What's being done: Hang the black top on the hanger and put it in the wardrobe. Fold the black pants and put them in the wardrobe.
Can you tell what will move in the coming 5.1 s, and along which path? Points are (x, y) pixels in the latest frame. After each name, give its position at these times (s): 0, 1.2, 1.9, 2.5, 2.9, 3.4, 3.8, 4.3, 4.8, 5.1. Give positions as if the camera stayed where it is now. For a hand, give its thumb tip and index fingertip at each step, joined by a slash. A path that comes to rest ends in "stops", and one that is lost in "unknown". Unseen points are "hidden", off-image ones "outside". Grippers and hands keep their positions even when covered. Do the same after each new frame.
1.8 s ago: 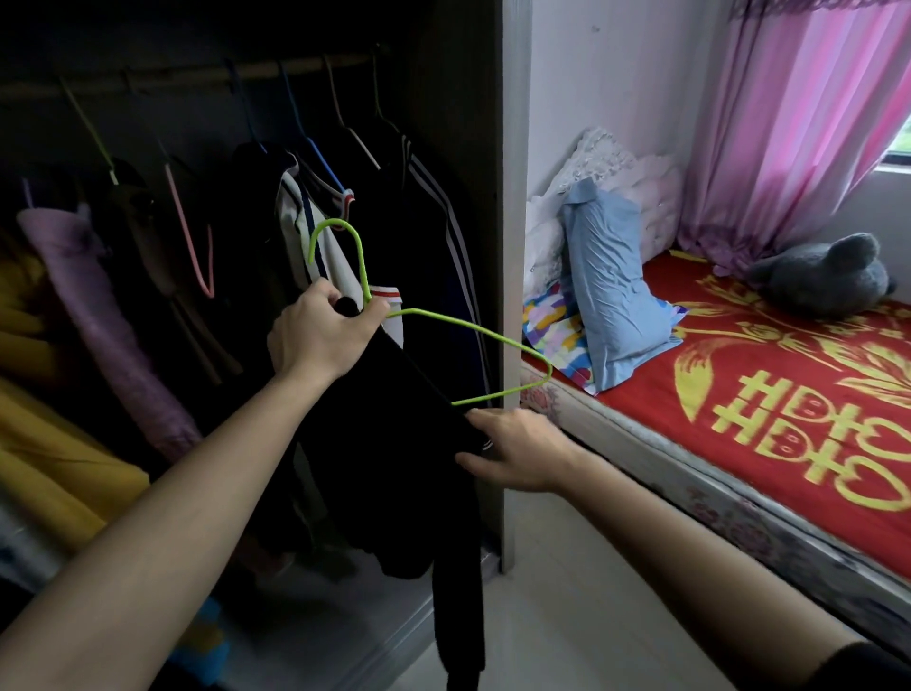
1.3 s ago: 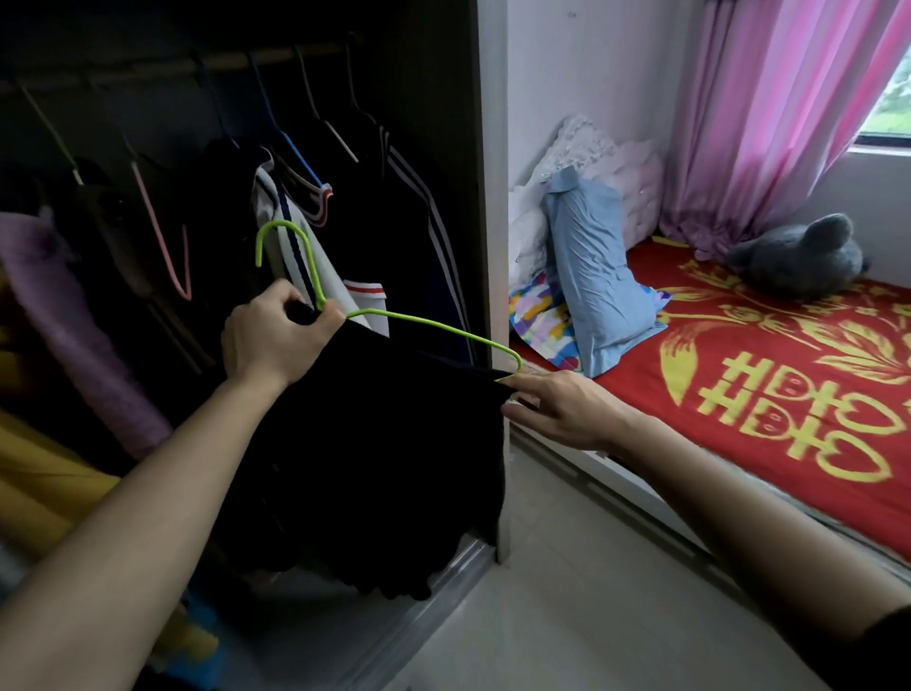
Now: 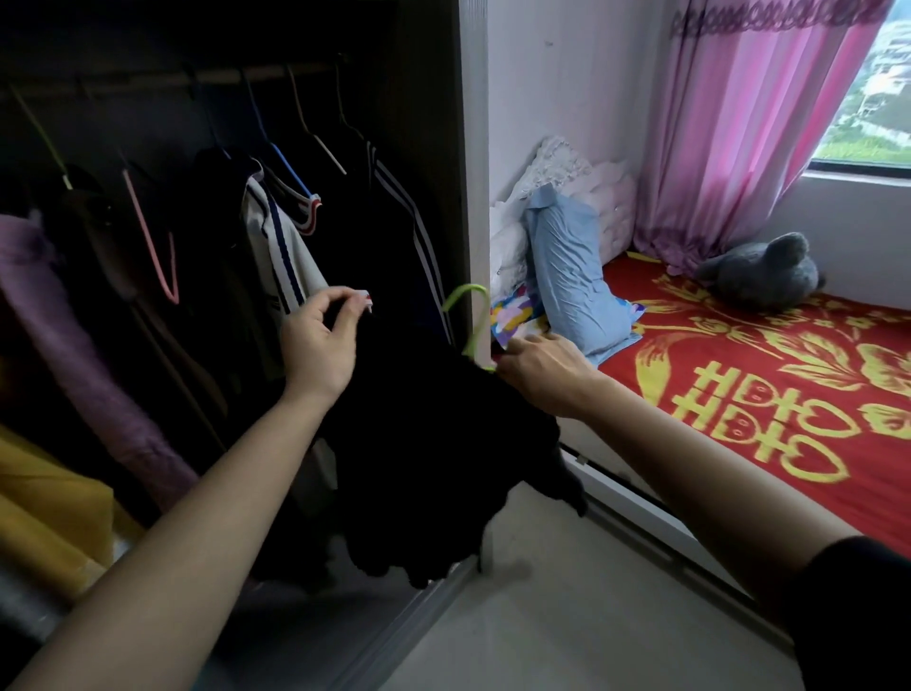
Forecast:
black long-sleeved top: (424, 449) (450, 449) (307, 451) (197, 263) (212, 277) (223, 317) (223, 317) (223, 317) hidden hidden
lime green hanger: (473, 350) (415, 324) (238, 281) (140, 118) (170, 157) (154, 151) (154, 151) hidden hidden hidden
left hand: (360, 297)/(368, 296) (365, 356)/(372, 346) (174, 315)/(162, 278) (84, 160)/(37, 124) (92, 152)/(33, 78) (129, 221)/(80, 169) (216, 370)/(189, 325) (451, 378)/(435, 335) (842, 382)/(844, 334) (870, 352)/(877, 319)
right hand: (495, 369)/(498, 367) (458, 331)/(463, 338) (252, 307)/(251, 314) (161, 158)/(143, 142) (179, 187)/(163, 169) (226, 232)/(228, 211) (308, 332)/(305, 310) (549, 396)/(553, 362) outside outside

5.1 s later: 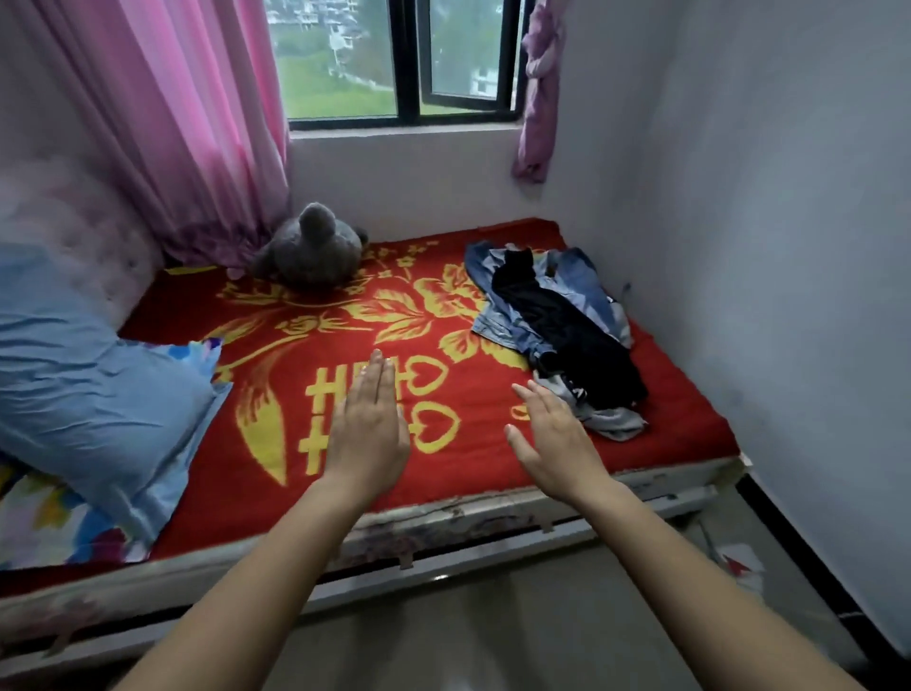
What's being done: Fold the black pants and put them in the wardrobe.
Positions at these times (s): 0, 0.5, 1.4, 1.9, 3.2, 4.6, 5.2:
black drawstring pants: (569, 335) (569, 335) (569, 335) (591, 354) (460, 233) (447, 110) (427, 262)
left hand: (398, 407)/(385, 358) (492, 352)/(491, 322) (611, 397)/(605, 381) (588, 386)/(582, 380) (392, 178)/(394, 174) outside (381, 245)/(380, 250)
right hand: (508, 424)/(516, 383) (581, 387)/(596, 363) (652, 400)/(667, 387) (628, 406)/(637, 405) (516, 162)/(513, 160) (517, 4)/(511, 3) (499, 245)/(497, 247)

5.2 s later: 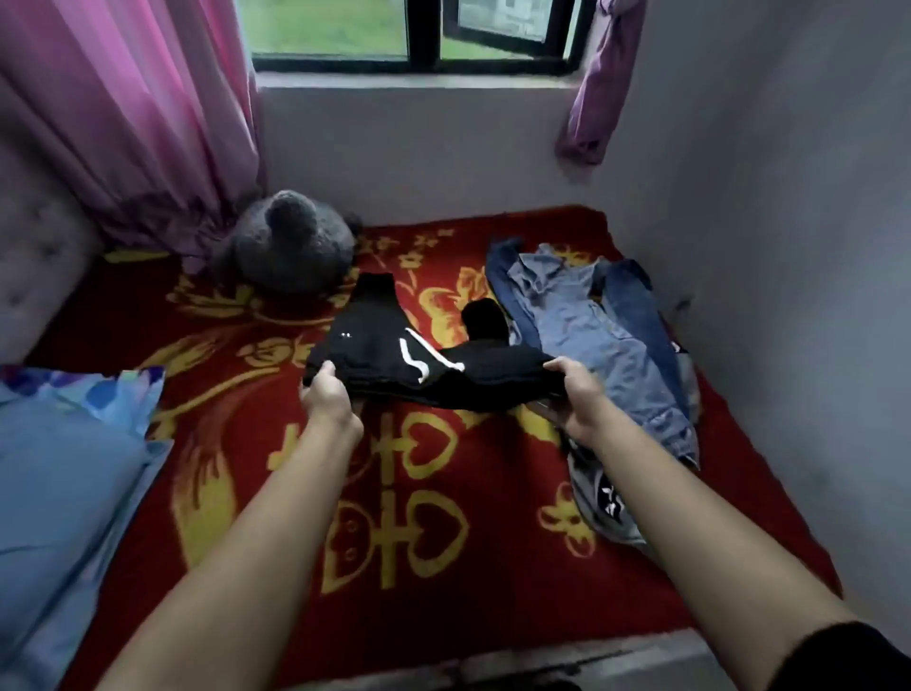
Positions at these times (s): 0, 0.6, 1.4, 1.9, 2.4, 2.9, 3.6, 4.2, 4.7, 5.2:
black drawstring pants: (420, 356) (431, 496) (436, 565) (434, 568) (433, 533) (445, 533) (424, 537) (389, 542) (385, 559) (387, 553)
left hand: (339, 363)/(341, 360) (348, 639)/(331, 633) outside/(373, 688) outside (434, 652)/(436, 652) (545, 643)/(508, 651) (450, 639)/(445, 647) (351, 654)/(341, 668) outside outside
right hand: (543, 372)/(537, 371) (523, 640)/(523, 636) outside/(493, 668) outside (524, 601)/(525, 589) (519, 541)/(523, 547) (469, 500)/(474, 499) (386, 560)/(383, 545) (377, 595)/(380, 580) (387, 689)/(390, 671)

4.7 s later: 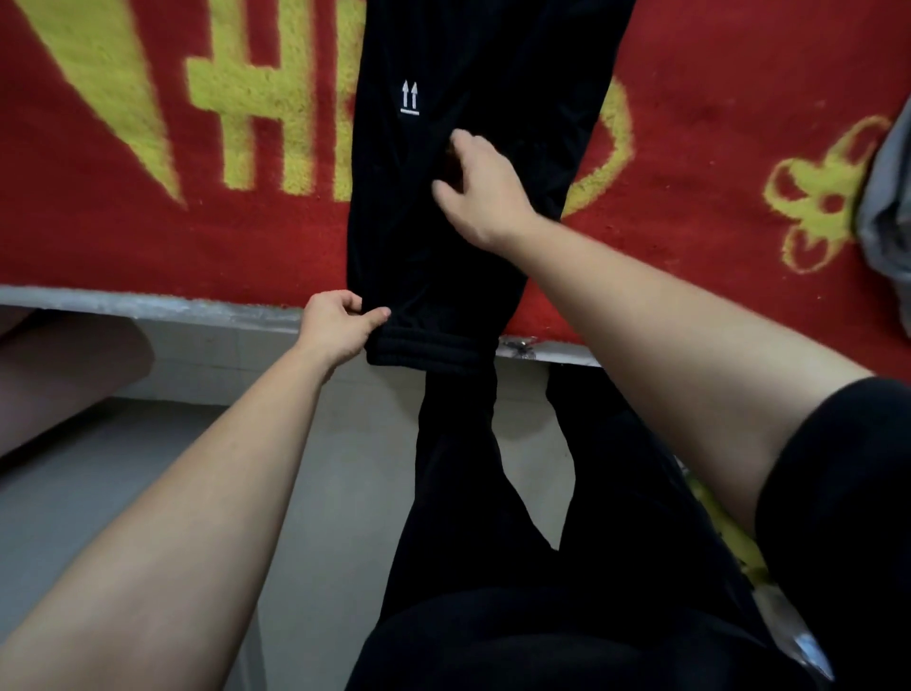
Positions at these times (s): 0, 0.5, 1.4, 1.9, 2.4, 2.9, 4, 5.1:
black drawstring pants: (470, 128) (473, 125) outside outside outside outside outside outside
left hand: (386, 309)/(367, 320) (388, 317)/(368, 325) (492, 52)/(449, 26) outside outside outside outside outside
right hand: (439, 189)/(447, 161) (440, 327)/(445, 299) outside outside outside outside outside outside

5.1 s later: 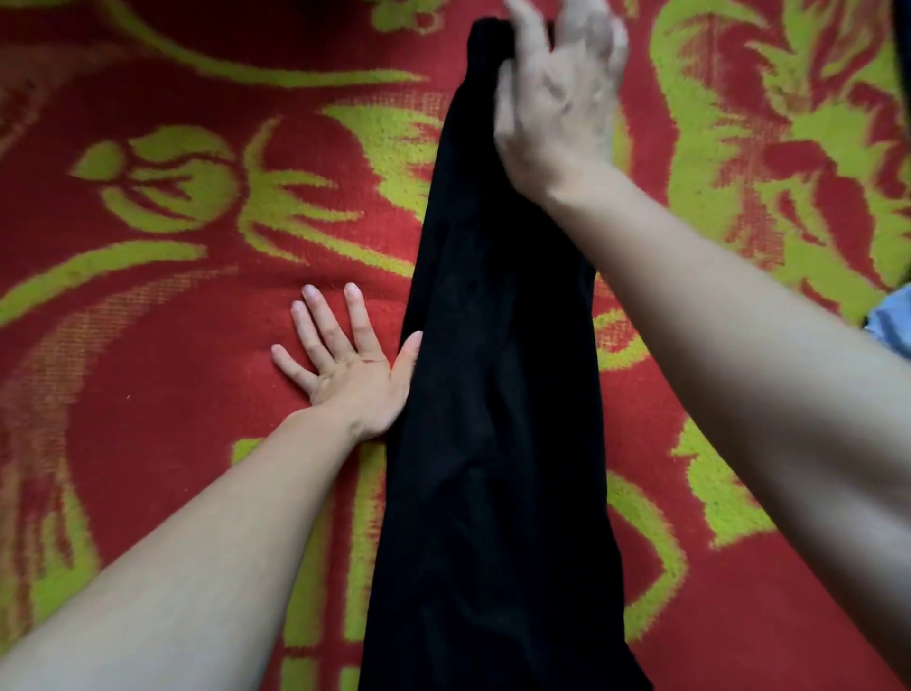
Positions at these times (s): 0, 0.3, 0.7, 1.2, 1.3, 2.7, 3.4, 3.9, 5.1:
black drawstring pants: (498, 442) (498, 442) (502, 440) (502, 462) (501, 491) (488, 650) (490, 628) (488, 609) outside
left hand: (416, 328)/(341, 285) (415, 330)/(340, 282) (419, 328)/(343, 283) (415, 326)/(338, 282) (417, 325)/(342, 279) (377, 519)/(355, 474) (445, 420)/(410, 356) (467, 391)/(424, 317) outside
right hand: (521, 69)/(529, 3) (439, 160)/(457, 101) (553, 78)/(636, 39) (560, 49)/(572, 40) (571, 109)/(606, 65) (531, 667)/(518, 607) (519, 453)/(566, 377) (565, 407)/(614, 339) outside

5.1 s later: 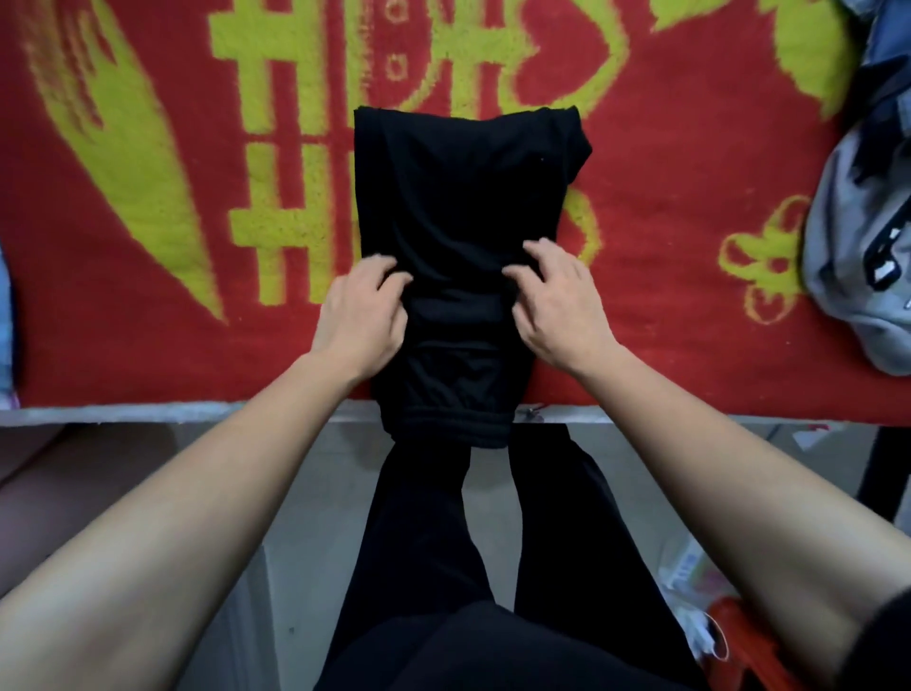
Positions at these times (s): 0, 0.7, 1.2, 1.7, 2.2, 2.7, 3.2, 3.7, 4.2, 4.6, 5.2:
black drawstring pants: (463, 271) (459, 247) (459, 247) (461, 259) (462, 211) (462, 192) (463, 189) (480, 250) (429, 446) outside hidden
left hand: (395, 306)/(401, 273) (418, 211)/(420, 117) (428, 438)/(420, 344) (384, 396)/(436, 352) (393, 290)/(385, 266) (394, 189)/(376, 185) (411, 193)/(372, 194) (435, 264)/(396, 243) (362, 544)/(236, 528) outside unknown
right hand: (523, 300)/(515, 268) (506, 218)/(531, 120) (489, 405)/(480, 348) (524, 394)/(480, 354) (525, 279)/(524, 258) (515, 213)/(525, 204) (492, 209)/(523, 187) (527, 249)/(555, 213) (493, 529)/(535, 312) unknown

